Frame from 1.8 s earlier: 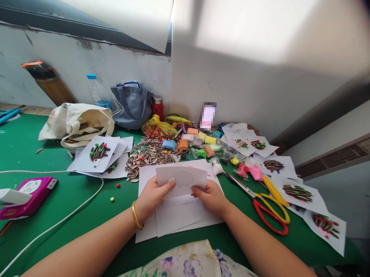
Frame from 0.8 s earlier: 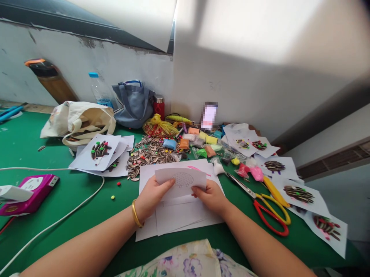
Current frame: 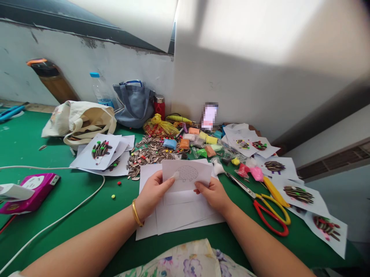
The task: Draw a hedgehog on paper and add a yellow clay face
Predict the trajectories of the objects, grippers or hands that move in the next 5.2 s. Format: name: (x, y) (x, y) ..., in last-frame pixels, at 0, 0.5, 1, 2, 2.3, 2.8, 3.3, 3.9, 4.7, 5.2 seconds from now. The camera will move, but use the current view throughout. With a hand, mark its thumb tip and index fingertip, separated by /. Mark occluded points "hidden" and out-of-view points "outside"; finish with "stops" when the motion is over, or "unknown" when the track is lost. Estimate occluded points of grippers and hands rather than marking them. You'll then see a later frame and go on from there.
small paper with hedgehog drawing: (186, 175) (186, 177) (185, 178) (188, 173) (187, 174) (188, 173) (188, 172) (187, 174) (189, 182) (186, 189)
left hand: (176, 177)/(176, 171) (174, 176)/(176, 170) (177, 177)/(177, 171) (179, 182)/(177, 174) (176, 177)/(177, 172) (174, 175)/(175, 176) (173, 174)/(172, 179) (173, 174)/(174, 175) (185, 207)/(192, 200) (188, 219)/(194, 215)
right hand: (196, 183)/(194, 185) (195, 184)/(195, 187) (194, 185)/(192, 186) (196, 182)/(196, 184) (196, 183)/(196, 184) (197, 181)/(197, 184) (197, 181)/(197, 183) (196, 183)/(195, 183) (201, 183)/(196, 176) (228, 162)/(225, 160)

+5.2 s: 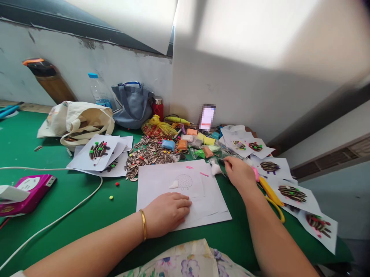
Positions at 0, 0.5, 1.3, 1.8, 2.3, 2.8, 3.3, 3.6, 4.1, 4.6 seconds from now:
small bag of black clay: (222, 157) (221, 156) (207, 160) (190, 173) (194, 182) (195, 189) stops
left hand: (185, 220)/(192, 215) (185, 218)/(192, 215) (184, 215)/(191, 211) (181, 180)/(181, 177) (182, 181)/(187, 178) (183, 185)/(184, 186) (179, 184)/(181, 185) (180, 187)/(183, 187) (182, 191)/(185, 191) (181, 190)/(182, 191)
right hand: (225, 163)/(222, 161) (221, 160)/(226, 163) (208, 164)/(207, 158) (192, 180)/(188, 175) (192, 185)/(190, 180) (190, 190)/(187, 187) (188, 189)/(185, 186) (189, 190)/(186, 191) (191, 195)/(186, 194) (190, 192)/(187, 192)

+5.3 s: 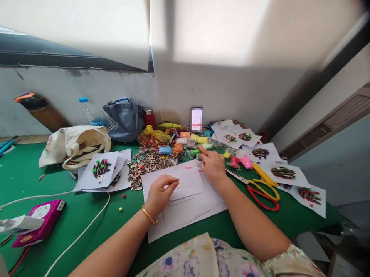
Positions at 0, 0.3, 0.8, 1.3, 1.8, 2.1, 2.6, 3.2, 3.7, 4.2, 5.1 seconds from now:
left hand: (178, 182)/(179, 182) (172, 178)/(171, 187) (177, 182)/(174, 185) (173, 178)/(174, 183) (172, 179)/(172, 183) (173, 179)/(173, 184) (175, 181)/(176, 182) (177, 185)/(176, 186) stops
right hand: (204, 161)/(200, 157) (203, 164)/(202, 158) (196, 172)/(193, 164) (189, 182)/(185, 179) (197, 179)/(192, 174) (197, 180)/(194, 180) stops

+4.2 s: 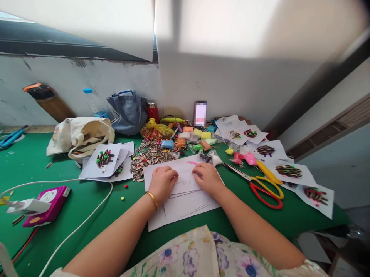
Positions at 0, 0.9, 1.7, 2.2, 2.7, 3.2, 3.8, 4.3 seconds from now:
small bag of black clay: (205, 157) (205, 157) (205, 157) (205, 157) (187, 172) (195, 164) (204, 159) hidden
left hand: (176, 176)/(178, 178) (173, 178)/(179, 179) (174, 178)/(179, 179) (167, 172)/(172, 170) (178, 175)/(178, 173) (177, 174)/(177, 169) (171, 177)/(179, 170) (172, 177)/(180, 171)
right hand: (196, 174)/(192, 173) (196, 174)/(192, 174) (196, 174)/(192, 173) (204, 157)/(204, 155) (190, 175)/(186, 172) (196, 168)/(192, 165) (199, 149)/(197, 146) (197, 151)/(196, 148)

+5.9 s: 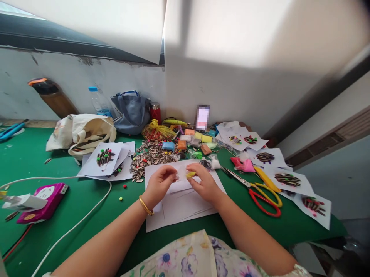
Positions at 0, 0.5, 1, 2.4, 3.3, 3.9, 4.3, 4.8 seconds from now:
small bag of yellow clay: (190, 175) (190, 173) (189, 177) (186, 180) stops
left hand: (176, 174)/(176, 173) (179, 177)/(181, 174) (181, 181)/(185, 178) (182, 182)/(179, 185) (180, 180)/(182, 176) (181, 176)/(182, 176) (174, 182)/(182, 179) (184, 181)/(184, 179)
right hand: (190, 179)/(186, 171) (190, 178)/(187, 169) (188, 179)/(185, 177) (184, 181)/(184, 177) (187, 179)/(189, 176) (186, 181)/(182, 181) (187, 178)/(184, 177) (185, 181)/(185, 181)

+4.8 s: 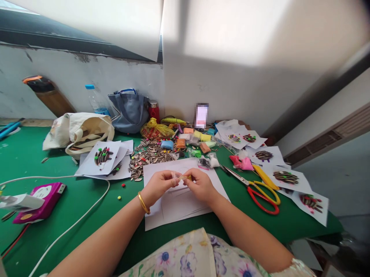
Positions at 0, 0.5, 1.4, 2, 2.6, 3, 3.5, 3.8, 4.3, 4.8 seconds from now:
small bag of yellow clay: (184, 177) (185, 176) (185, 179) (185, 177) (186, 176) (186, 176) (190, 172) (201, 163) (202, 162) (198, 165)
left hand: (183, 180)/(182, 178) (180, 182)/(184, 175) (181, 180)/(182, 181) (178, 178)/(183, 176) (177, 177)/(181, 176) (176, 177)/(178, 177) (172, 171)/(171, 172) (173, 169)/(171, 164) (171, 168)/(171, 166) (173, 170)/(172, 167)
right hand: (184, 179)/(184, 180) (185, 178)/(188, 174) (182, 179)/(185, 179) (183, 178)/(186, 177) (185, 176)/(187, 175) (185, 176)/(186, 175) (190, 171)/(191, 170) (201, 161)/(202, 161) (201, 163)/(202, 162) (197, 166)/(199, 165)

